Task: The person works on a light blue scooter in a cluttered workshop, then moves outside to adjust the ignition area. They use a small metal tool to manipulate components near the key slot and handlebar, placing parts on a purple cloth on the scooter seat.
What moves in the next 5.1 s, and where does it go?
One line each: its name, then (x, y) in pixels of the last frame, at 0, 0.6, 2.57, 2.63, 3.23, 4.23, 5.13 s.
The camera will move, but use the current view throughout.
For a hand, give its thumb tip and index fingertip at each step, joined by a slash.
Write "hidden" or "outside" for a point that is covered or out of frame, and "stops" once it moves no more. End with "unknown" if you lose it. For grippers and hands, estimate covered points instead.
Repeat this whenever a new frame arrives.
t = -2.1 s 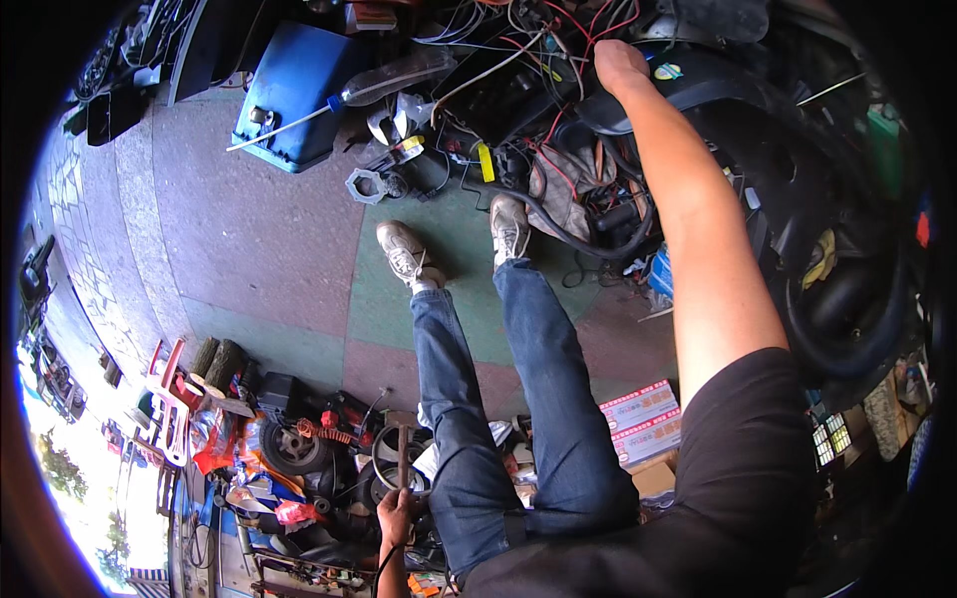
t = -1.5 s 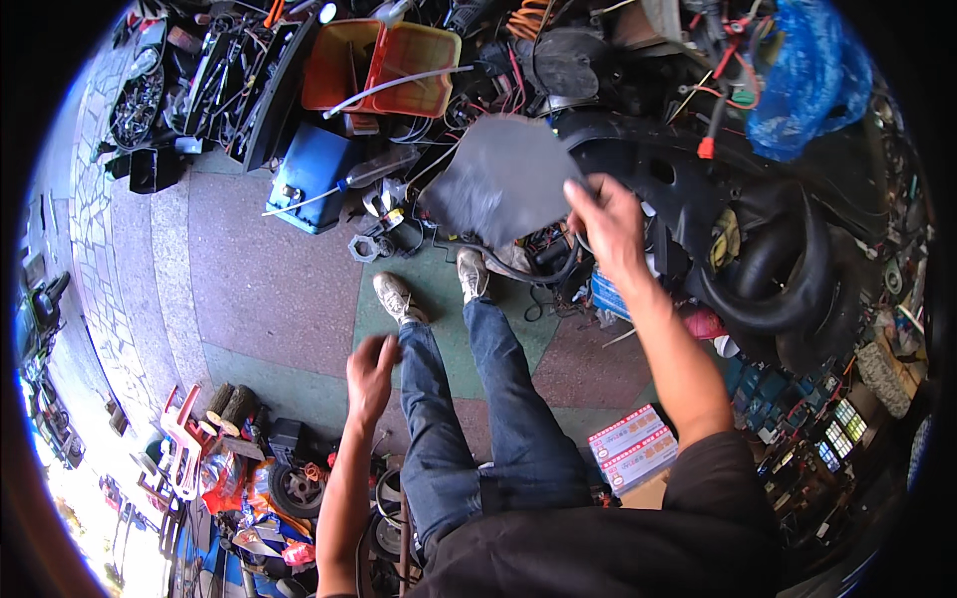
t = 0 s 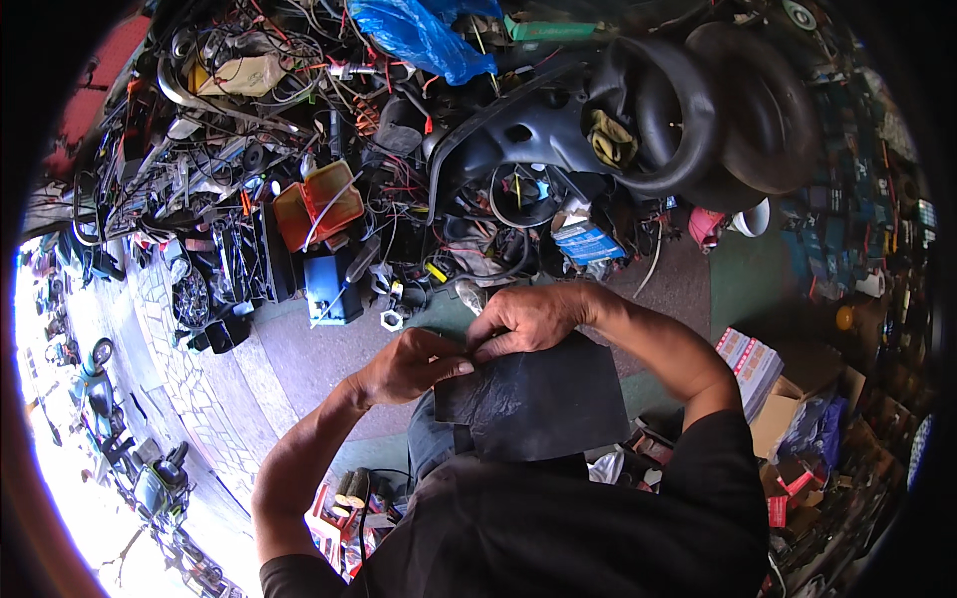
dark gray sandpaper sheet: (535, 398) (551, 403) (601, 213) (612, 193) hidden hidden hidden
small folded sandpaper strip: hidden hidden (355, 267) (351, 273) (308, 432) (163, 489) (99, 395)
left hand: (467, 368)/(467, 370) (497, 363)/(500, 367) (340, 281)/(366, 288) (339, 292)/(365, 298) (304, 435)/(313, 431) (162, 492)/(163, 494) (123, 440)/(127, 442)
right hand: (479, 363)/(474, 365) (499, 384)/(500, 378) (615, 202)/(618, 203) (631, 179)/(637, 182) (307, 427)/(308, 421) (163, 486)/(163, 481) (99, 397)/(101, 394)

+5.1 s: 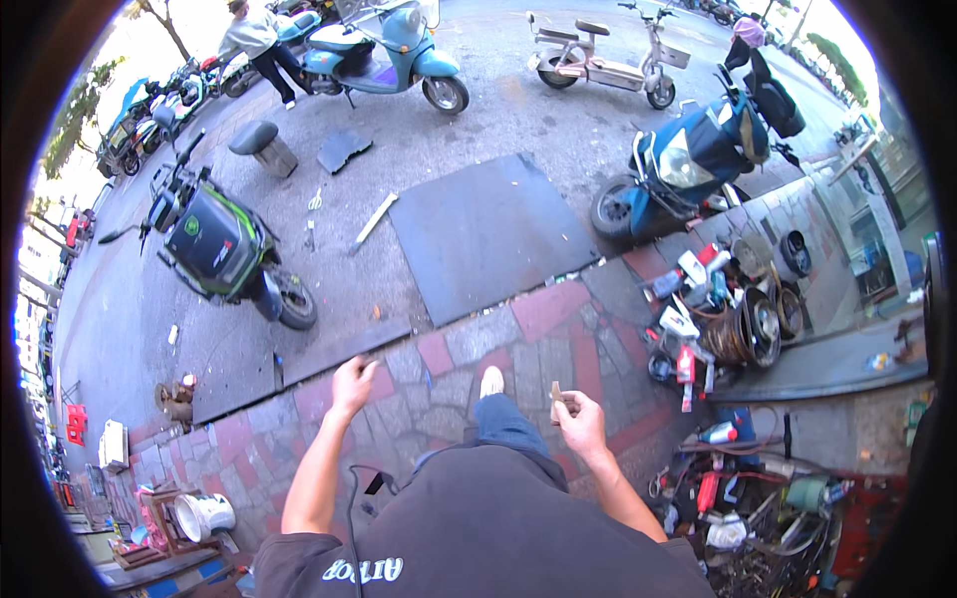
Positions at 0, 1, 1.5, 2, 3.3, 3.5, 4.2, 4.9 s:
small folded sandpaper strip: (556, 395) (588, 219) (544, 41) (502, 17) (410, 8) (397, 11) (380, 7) (386, 3)
left hand: (377, 372)/(370, 378) (445, 71)/(444, 73) (448, 67)/(446, 71) (475, 16)/(471, 18) (410, 13)/(407, 18) (406, 10)/(404, 15) (393, 3)/(394, 5) (392, 3)/(391, 5)
right hand: (557, 400)/(557, 398) (588, 219)/(590, 226) (544, 40)/(549, 45) (503, 15)/(505, 19) (411, 6)/(410, 9) (398, 9)/(397, 12) (379, 5)/(381, 9) (385, 3)/(387, 5)

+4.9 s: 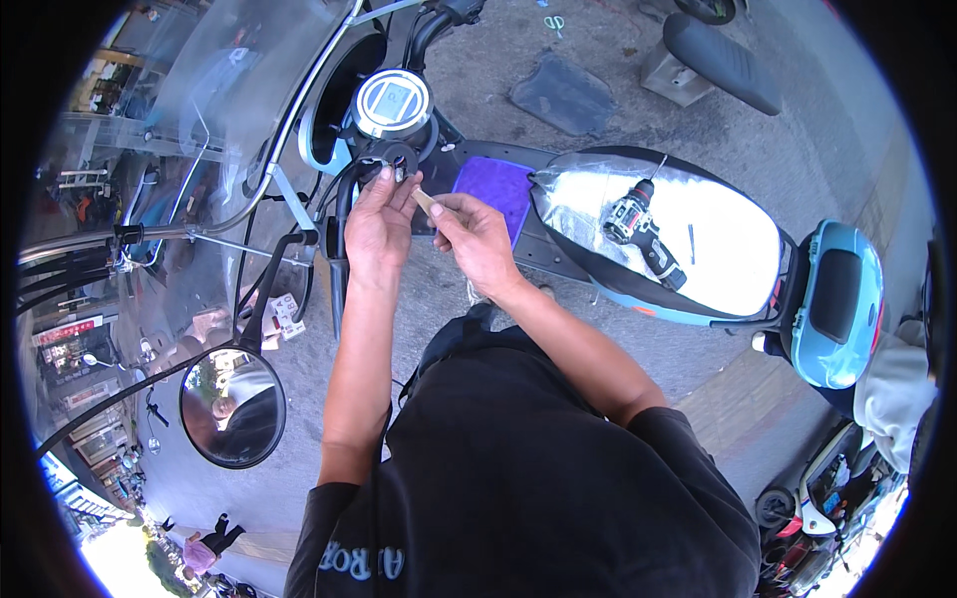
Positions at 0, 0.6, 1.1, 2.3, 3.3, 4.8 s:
small folded sandpaper strip: (425, 202) (442, 200) (412, 167) (403, 154) stops
wired handlebar switch assembly: (396, 167) (397, 161) (397, 154) (386, 145) stops
left hand: (382, 174)/(390, 168) (381, 165)/(390, 164) (391, 164)/(398, 159) stops
right hand: (431, 206)/(424, 203) (428, 204)/(429, 186) (421, 182)/(420, 163) (413, 172)/(402, 149) (412, 171)/(404, 149) (415, 176)/(410, 152)

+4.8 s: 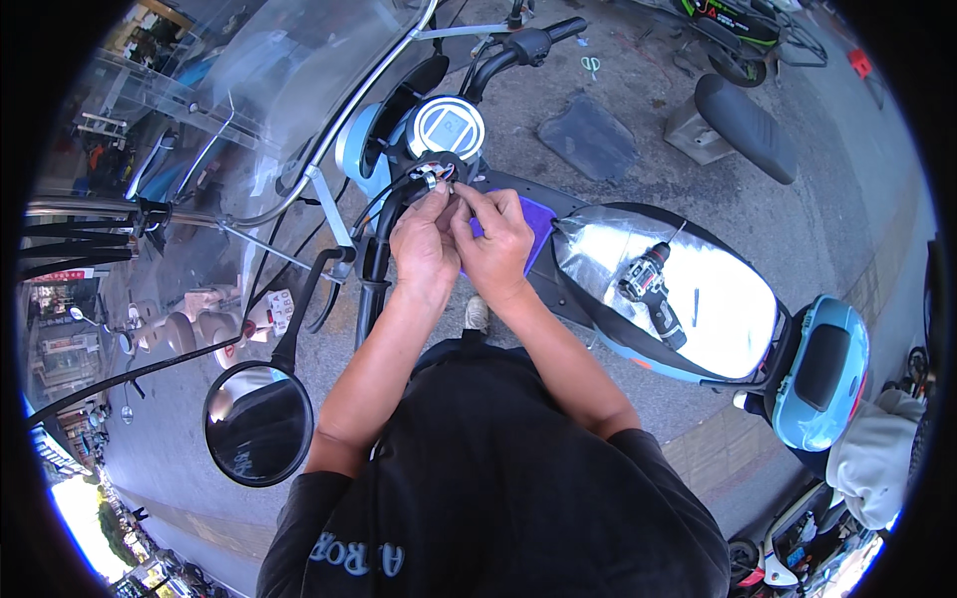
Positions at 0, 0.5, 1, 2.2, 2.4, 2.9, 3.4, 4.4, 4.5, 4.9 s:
small folded sandpaper strip: (455, 190) (457, 194) (455, 194) (457, 197) (462, 205) (476, 233) (472, 243) (447, 225) (449, 213) (447, 209)
wired handlebar switch assembly: (437, 175) (437, 176) (436, 175) (438, 181) (435, 181) (434, 183) (426, 185) (423, 195) (426, 191) (428, 186)
left hand: (435, 187)/(444, 183) (437, 189)/(447, 187) (437, 188)/(444, 186) (433, 193)/(445, 191) (437, 195)/(449, 193) (433, 198)/(444, 196) (421, 197)/(431, 197) (412, 203)/(425, 201) (416, 200)/(429, 200) (424, 199)/(436, 194)
right hand: (460, 211)/(460, 187) (463, 220)/(466, 196) (458, 211)/(457, 188) (462, 210)/(463, 196) (465, 219)/(465, 199) (462, 230)/(465, 206) (466, 239)/(466, 220) (449, 231)/(450, 215) (452, 225)/(454, 209) (446, 219)/(451, 203)

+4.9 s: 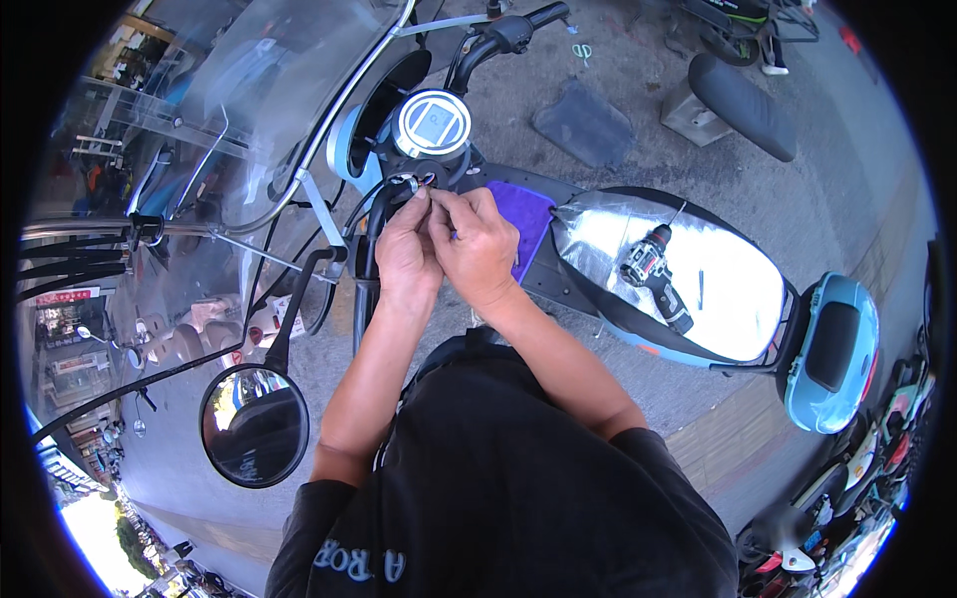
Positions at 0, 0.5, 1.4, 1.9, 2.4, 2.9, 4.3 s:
small folded sandpaper strip: (437, 202) (456, 231) (455, 211) (459, 211) (463, 212) (457, 209) (492, 234)
right hand: (436, 213)/(440, 195) (451, 226)/(450, 205) (447, 212)/(447, 196) (449, 206)/(451, 192) (455, 207)/(457, 192) (447, 205)/(449, 192) (476, 224)/(477, 210)

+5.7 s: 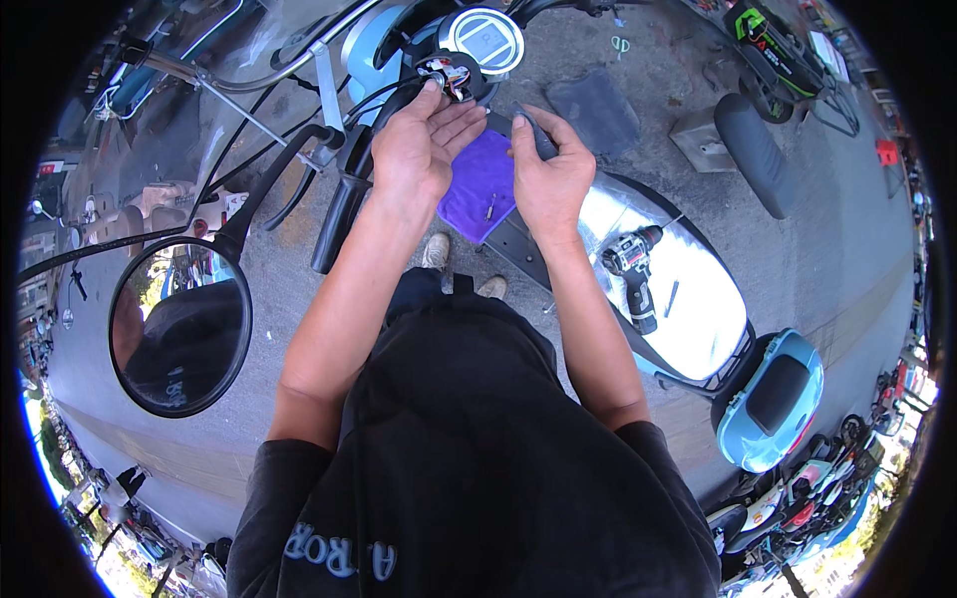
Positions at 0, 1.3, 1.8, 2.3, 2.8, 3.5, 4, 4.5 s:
small folded sandpaper strip: (538, 138) (475, 245) (441, 229) (474, 197) (480, 194) (487, 187) (489, 193) (489, 197)
wired handlebar switch assembly: (447, 78) (316, 156) (316, 156) hidden hidden hidden hidden hidden
left hand: (429, 82)/(450, 98) (464, 231)/(465, 235) (441, 213)/(445, 211) (478, 186)/(480, 181) (483, 186)/(485, 183) (490, 191)/(488, 187) (488, 198)/(488, 190) (488, 202)/(489, 199)
right hand: (520, 126)/(522, 117) (467, 239)/(471, 240) (503, 199)/(505, 198) (508, 192)/(510, 191) (514, 198)/(517, 195) (511, 192)/(513, 189) (512, 189)/(513, 187) (501, 201)/(504, 200)

